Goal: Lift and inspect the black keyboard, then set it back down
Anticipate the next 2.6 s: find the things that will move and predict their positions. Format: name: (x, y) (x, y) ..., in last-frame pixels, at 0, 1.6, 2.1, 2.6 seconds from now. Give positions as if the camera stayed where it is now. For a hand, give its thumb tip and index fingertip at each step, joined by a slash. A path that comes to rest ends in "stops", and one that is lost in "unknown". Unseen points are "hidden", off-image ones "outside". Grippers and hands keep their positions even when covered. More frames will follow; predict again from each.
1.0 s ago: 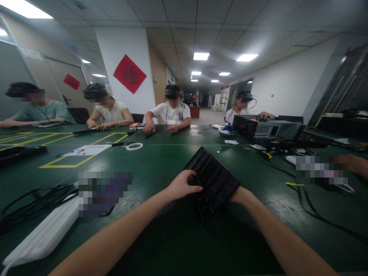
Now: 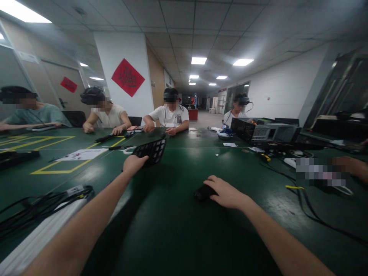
black computer mouse: (205, 192) (255, 171) stops
right hand: (212, 197)/(204, 184) (254, 174)/(258, 169) stops

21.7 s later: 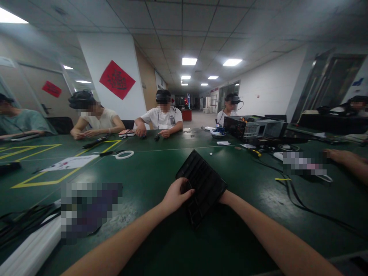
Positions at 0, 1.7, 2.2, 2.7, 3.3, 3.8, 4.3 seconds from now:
left hand: (193, 190)/(189, 182) (187, 187)/(185, 185) (188, 187)/(188, 188) (187, 186)/(189, 187) (183, 181)/(182, 182) (191, 191)/(187, 185) unknown

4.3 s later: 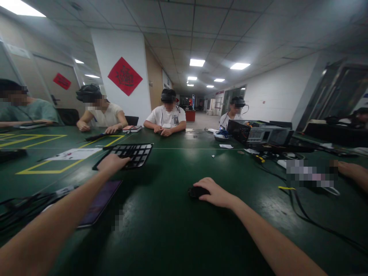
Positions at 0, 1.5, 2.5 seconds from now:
black keyboard: hidden (116, 161) (204, 189)
black computer mouse: (199, 192) (239, 169) hidden
right hand: (200, 200)/(194, 186) (237, 172)/(239, 165) (201, 192)/(194, 182)

